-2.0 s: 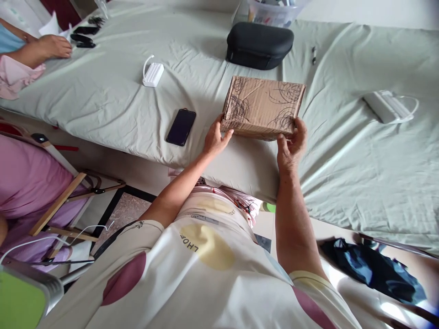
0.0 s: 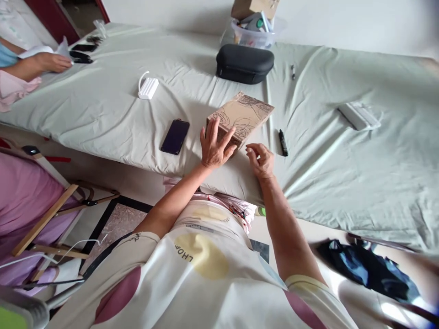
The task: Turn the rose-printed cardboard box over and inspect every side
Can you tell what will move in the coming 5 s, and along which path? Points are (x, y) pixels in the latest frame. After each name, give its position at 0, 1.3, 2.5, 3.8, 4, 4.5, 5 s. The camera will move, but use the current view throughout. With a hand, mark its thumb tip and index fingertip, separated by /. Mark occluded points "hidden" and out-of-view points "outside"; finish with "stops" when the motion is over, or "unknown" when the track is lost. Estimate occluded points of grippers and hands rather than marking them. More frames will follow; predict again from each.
rose-printed cardboard box: (240, 119) (245, 124) (252, 122) (250, 120) (251, 121) (249, 121) (248, 125)
left hand: (236, 145)/(231, 128) (222, 140)/(215, 125) (220, 139)/(214, 122) (220, 136)/(215, 129) (220, 138)/(216, 128) (221, 134)/(213, 121) (223, 136)/(215, 120)
right hand: (248, 148)/(244, 146) (260, 145)/(269, 134) (276, 147)/(290, 130) (263, 144)/(276, 130) (262, 144)/(277, 129) (271, 143)/(286, 132) (260, 144)/(265, 150)

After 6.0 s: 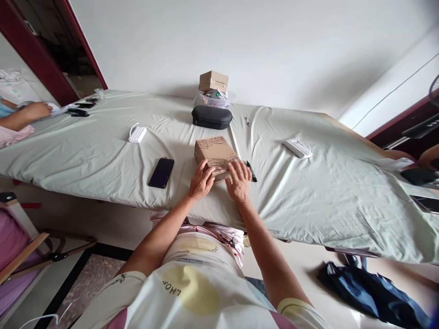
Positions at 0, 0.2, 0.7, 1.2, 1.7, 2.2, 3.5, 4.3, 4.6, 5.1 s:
rose-printed cardboard box: (216, 155) (217, 157) (216, 157) (216, 157) (213, 157) (216, 159) (224, 161) stops
left hand: (212, 176)/(214, 168) (207, 173)/(209, 164) (206, 179)/(201, 166) (202, 177)/(201, 168) (199, 175)/(192, 161) (196, 172)/(189, 159) (203, 172)/(209, 166) (202, 175)/(199, 169) stops
right hand: (225, 175)/(226, 163) (238, 170)/(242, 164) (229, 180)/(230, 178) (230, 180)/(229, 179) (222, 183)/(223, 185) (214, 187)/(215, 189) (244, 171)/(252, 163) (238, 177)/(239, 175) stops

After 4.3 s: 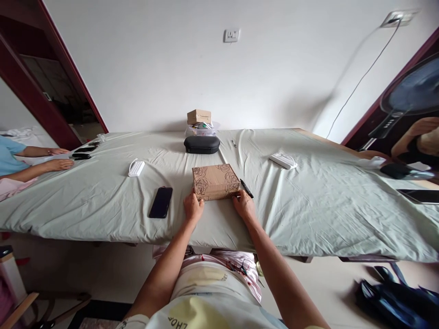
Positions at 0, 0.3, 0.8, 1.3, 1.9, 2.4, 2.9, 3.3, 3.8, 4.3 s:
right hand: (234, 197)/(234, 194) (234, 197)/(234, 194) (235, 197)/(234, 194) (235, 198)/(235, 195) (236, 198)/(235, 195) (236, 199)/(235, 195) (237, 198)/(235, 195) (241, 191)/(242, 185) (232, 192)/(235, 184) (238, 192)/(241, 180)

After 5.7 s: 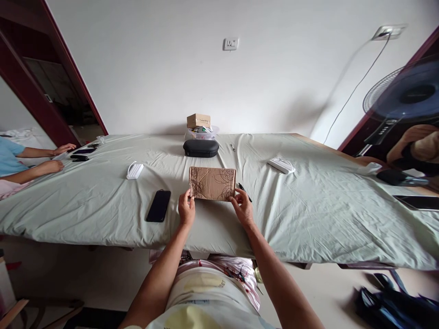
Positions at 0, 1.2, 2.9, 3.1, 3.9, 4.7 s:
right hand: (230, 196)/(233, 190) (235, 194)/(234, 191) (227, 197)/(232, 197) (223, 201)/(227, 206) (213, 210)/(207, 201) (226, 204)/(228, 205)

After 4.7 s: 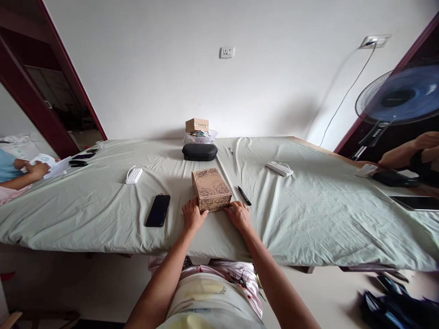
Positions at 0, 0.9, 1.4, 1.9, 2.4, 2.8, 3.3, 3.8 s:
rose-printed cardboard box: (211, 189) (212, 187) (209, 187) (210, 189) (214, 188) (214, 189) (216, 190) (219, 195)
left hand: (206, 208)/(198, 198) (199, 202)/(193, 193) (197, 202)/(193, 193) (197, 202)/(194, 194) (209, 209)/(191, 190) (211, 209)/(193, 191) (210, 211)/(195, 191) (206, 210)/(195, 191)
right hand: (226, 207)/(228, 208) (218, 208)/(224, 215) (226, 202)/(226, 198) (219, 209)/(223, 208) (214, 215)/(212, 215) (219, 211)/(215, 205) (220, 204)/(219, 193) (235, 199)/(241, 191)

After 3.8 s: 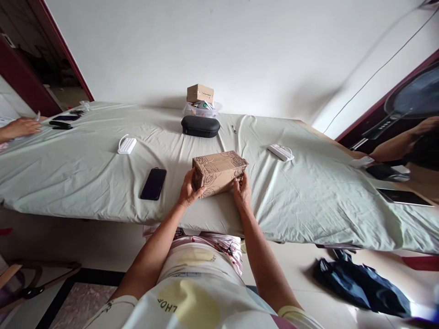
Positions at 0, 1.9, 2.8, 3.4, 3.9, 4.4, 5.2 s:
rose-printed cardboard box: (219, 173) (212, 168) (212, 167) (210, 168) (210, 168) (219, 166) (215, 165)
right hand: (234, 178)/(241, 171) (236, 178)/(235, 175) (230, 181)/(233, 173) (221, 184)/(227, 180) (223, 186)/(228, 181) (237, 181)/(243, 170) (223, 186)/(228, 180)

